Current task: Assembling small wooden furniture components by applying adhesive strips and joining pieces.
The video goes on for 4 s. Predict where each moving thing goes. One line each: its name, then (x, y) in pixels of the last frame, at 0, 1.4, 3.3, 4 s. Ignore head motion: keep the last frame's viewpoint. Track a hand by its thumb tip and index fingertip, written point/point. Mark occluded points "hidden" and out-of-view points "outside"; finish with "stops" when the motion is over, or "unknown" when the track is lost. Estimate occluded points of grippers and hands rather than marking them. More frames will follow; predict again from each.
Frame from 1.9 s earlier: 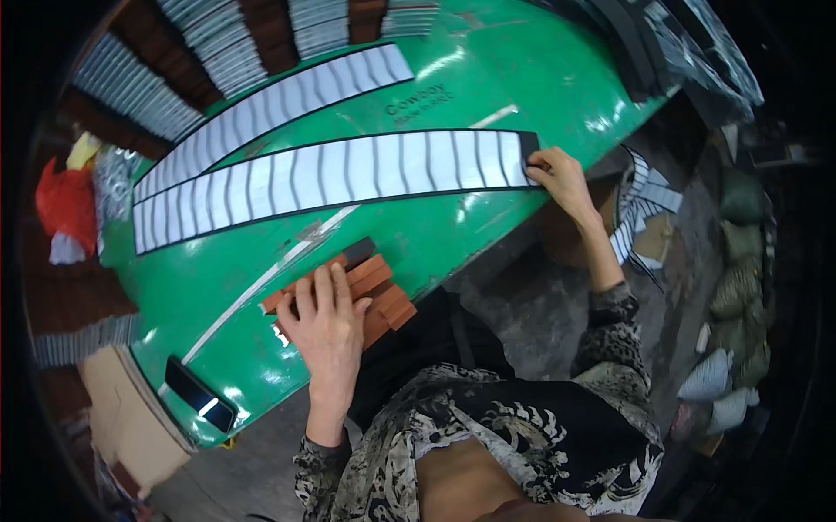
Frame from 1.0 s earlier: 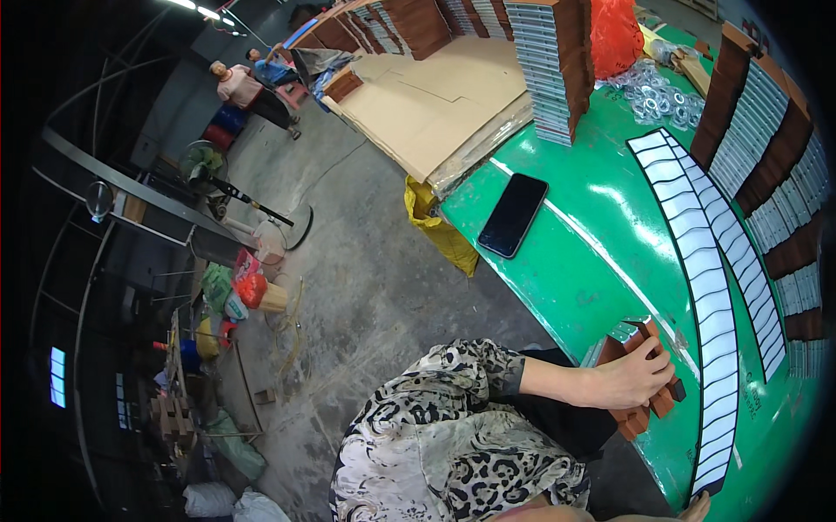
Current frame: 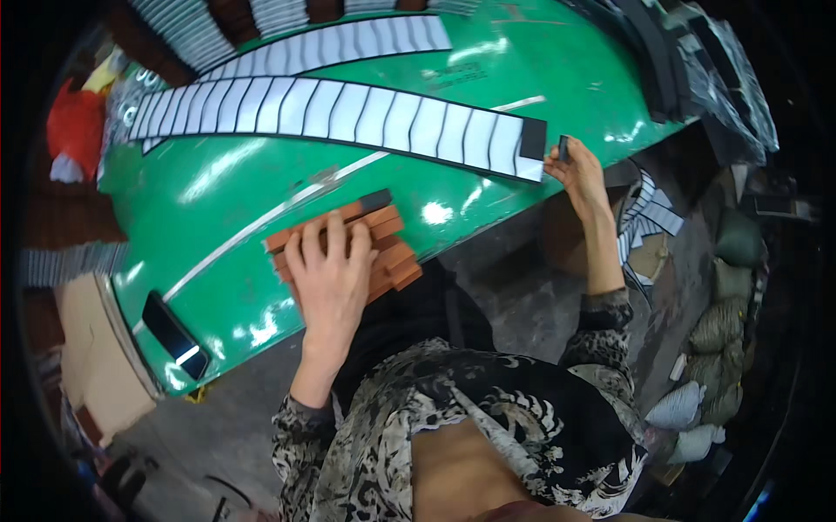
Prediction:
small black adhesive pad: (563, 149) (397, 218) (391, 214) (390, 213)
left hand: (361, 257)/(354, 224) (382, 268)/(366, 232) unknown
right hand: (574, 142)/(560, 141) (400, 226)/(394, 202) stops

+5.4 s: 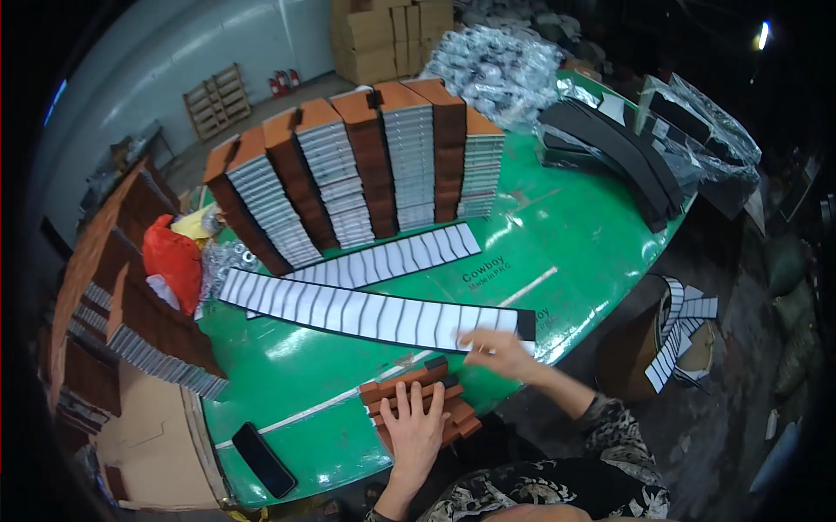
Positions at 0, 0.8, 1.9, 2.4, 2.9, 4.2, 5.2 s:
stack of brown wooden panels: (428, 420) (427, 417) (425, 413) (429, 421) (424, 416) (429, 410) (425, 397)
notched wooden panel: (411, 394) (413, 388) (415, 388) (414, 389) (410, 386) (391, 375) (391, 375)
small black adhesive pad: (451, 381) hidden hidden (451, 374) (441, 367) hidden hidden
left hand: (444, 415)/(437, 387) (454, 401)/(440, 375) (447, 405)/(435, 377) (445, 405)/(438, 377) (435, 402)/(425, 375) (430, 433)/(419, 411) (421, 425)/(379, 394)
right hand: (467, 351)/(459, 335) (403, 263)/(376, 240) (392, 298)/(378, 291) (474, 431)/(455, 402) (471, 427)/(453, 400) (464, 416)/(454, 372) (457, 407)/(446, 369)

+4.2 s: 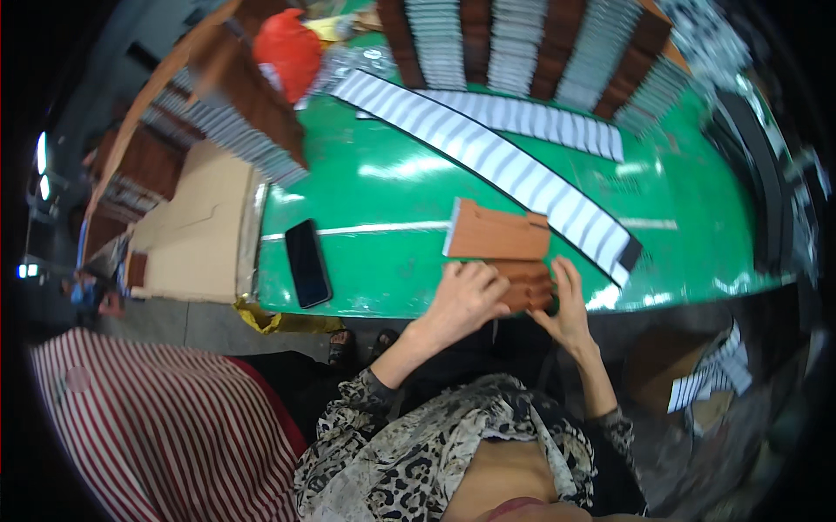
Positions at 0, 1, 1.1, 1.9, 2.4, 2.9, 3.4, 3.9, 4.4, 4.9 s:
long white adhesive backing strip: (494, 159) (494, 159) (494, 159) (494, 159) (494, 159) (494, 159) (494, 159) (494, 159) (494, 159) (479, 148)
left hand: (498, 311)/(503, 281) (492, 298)/(474, 245) (496, 301)/(472, 247) (395, 98)/(382, 87) (386, 72)/(383, 65) (367, 59)/(370, 57) (398, 81)/(396, 76) (403, 90)/(403, 85) (394, 79)/(389, 75) (366, 86)/(358, 72)
right hand: (532, 312)/(553, 264) (532, 300)/(548, 256) (528, 300)/(549, 254) (544, 298)/(569, 262) (542, 316)/(566, 285) (544, 307)/(562, 280) (543, 296)/(559, 271) (541, 298)/(557, 275) (539, 295)/(556, 271) (540, 291)/(558, 267)

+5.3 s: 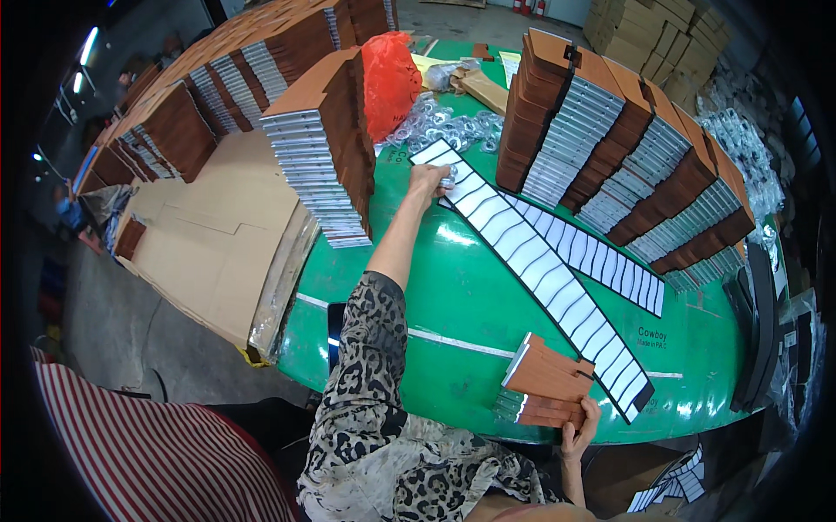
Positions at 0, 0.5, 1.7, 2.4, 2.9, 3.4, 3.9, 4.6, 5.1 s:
long white adhesive backing strip: (538, 268) (536, 266) (577, 315) (564, 305) (562, 302) stops
small black adhesive pad: hidden hidden (646, 396) (639, 390) (639, 389) (640, 390) (641, 393) (601, 414) (588, 407)
left hand: (450, 170)/(449, 172) (445, 152)/(428, 142) (523, 430)/(553, 406) (538, 432)/(560, 397) (544, 426)/(565, 393) (545, 424)/(564, 393) (545, 422)/(564, 394) (547, 434)/(562, 408) (545, 442)/(562, 411)
right hand: (566, 422)/(583, 403) (566, 423)/(582, 403) (558, 418)/(586, 397) (629, 405)/(634, 399) (634, 405)/(635, 398) (630, 402)/(636, 399) (644, 389)/(642, 387) (589, 416)/(590, 404) (582, 414)/(590, 401)

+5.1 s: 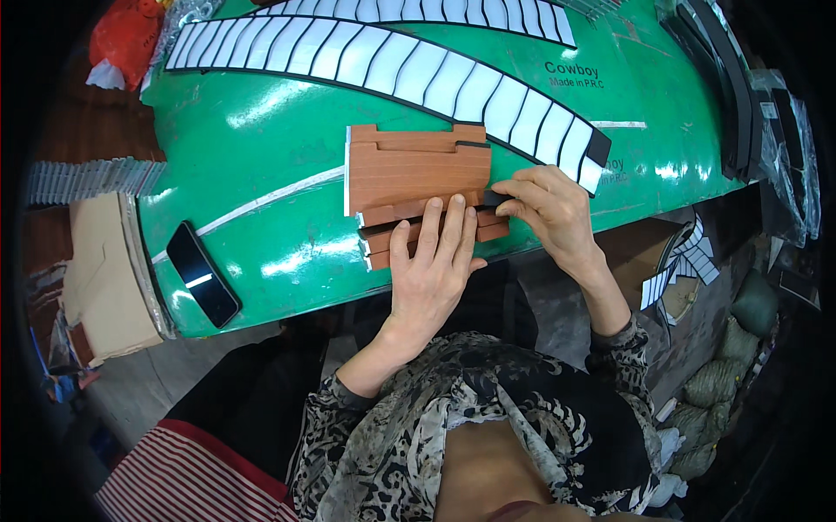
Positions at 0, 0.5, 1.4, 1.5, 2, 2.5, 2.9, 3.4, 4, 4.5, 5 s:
stack of brown wooden panels: (435, 230) (437, 232) (437, 232) (437, 233) (439, 230) (427, 219) (420, 216) (423, 212) (425, 220) (429, 207) (430, 225)
long white adhesive backing strip: (402, 68) (402, 68) (402, 68) (402, 68) (402, 68) (388, 71) (383, 76) (388, 68) (406, 69) stops
small black adhesive pad: hidden hidden hidden hidden hidden (580, 138) (575, 143) (575, 132) hidden (521, 197) (503, 221)
left hand: (474, 266)/(468, 215) (475, 262)/(469, 215) (474, 261)/(470, 216) (474, 261)/(470, 216) (467, 261)/(468, 215) (453, 249)/(456, 204) (451, 244)/(450, 208) (450, 241)/(453, 205) (445, 246)/(455, 211) (451, 236)/(462, 199) (451, 252)/(460, 219)
right hand: (503, 210)/(503, 187) (502, 209)/(498, 186) (501, 207)/(496, 184) (502, 208)/(497, 185) (518, 216)/(511, 193) (585, 161)/(589, 151) (581, 162)/(581, 159) (586, 144)/(585, 143) unknown

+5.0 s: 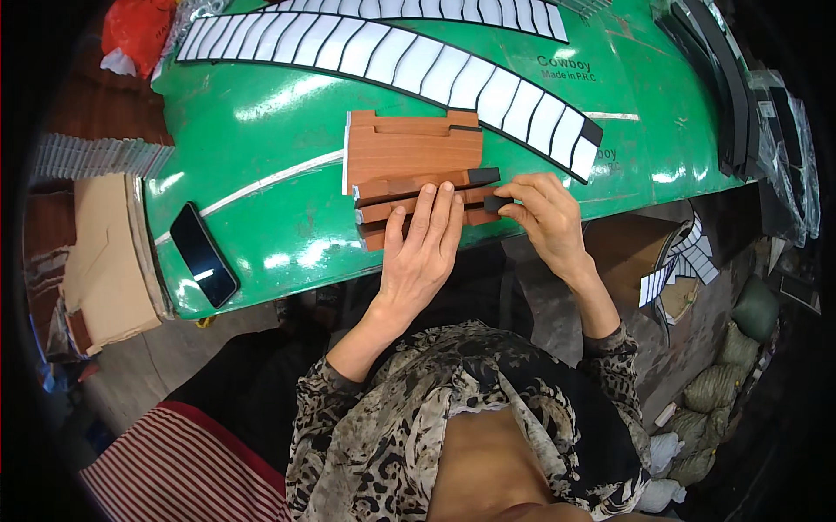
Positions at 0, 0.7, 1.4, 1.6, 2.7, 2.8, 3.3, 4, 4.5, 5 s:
small black adhesive pad: (496, 204) (490, 200) (478, 200) (478, 200) (478, 198) (479, 199) (481, 192) stops
small black adhesive pad: hidden hidden hidden hidden (587, 133) (585, 132) (597, 125) (494, 225) (481, 220) (480, 220)
right hand: (504, 212)/(505, 191) (499, 211)/(499, 191) (492, 210)/(491, 191) (493, 210)/(492, 190) (586, 147)/(589, 131) (587, 146)/(589, 131) (607, 120)/(600, 116) (499, 236)/(500, 216) (493, 233)/(491, 212) (491, 231)/(489, 211)

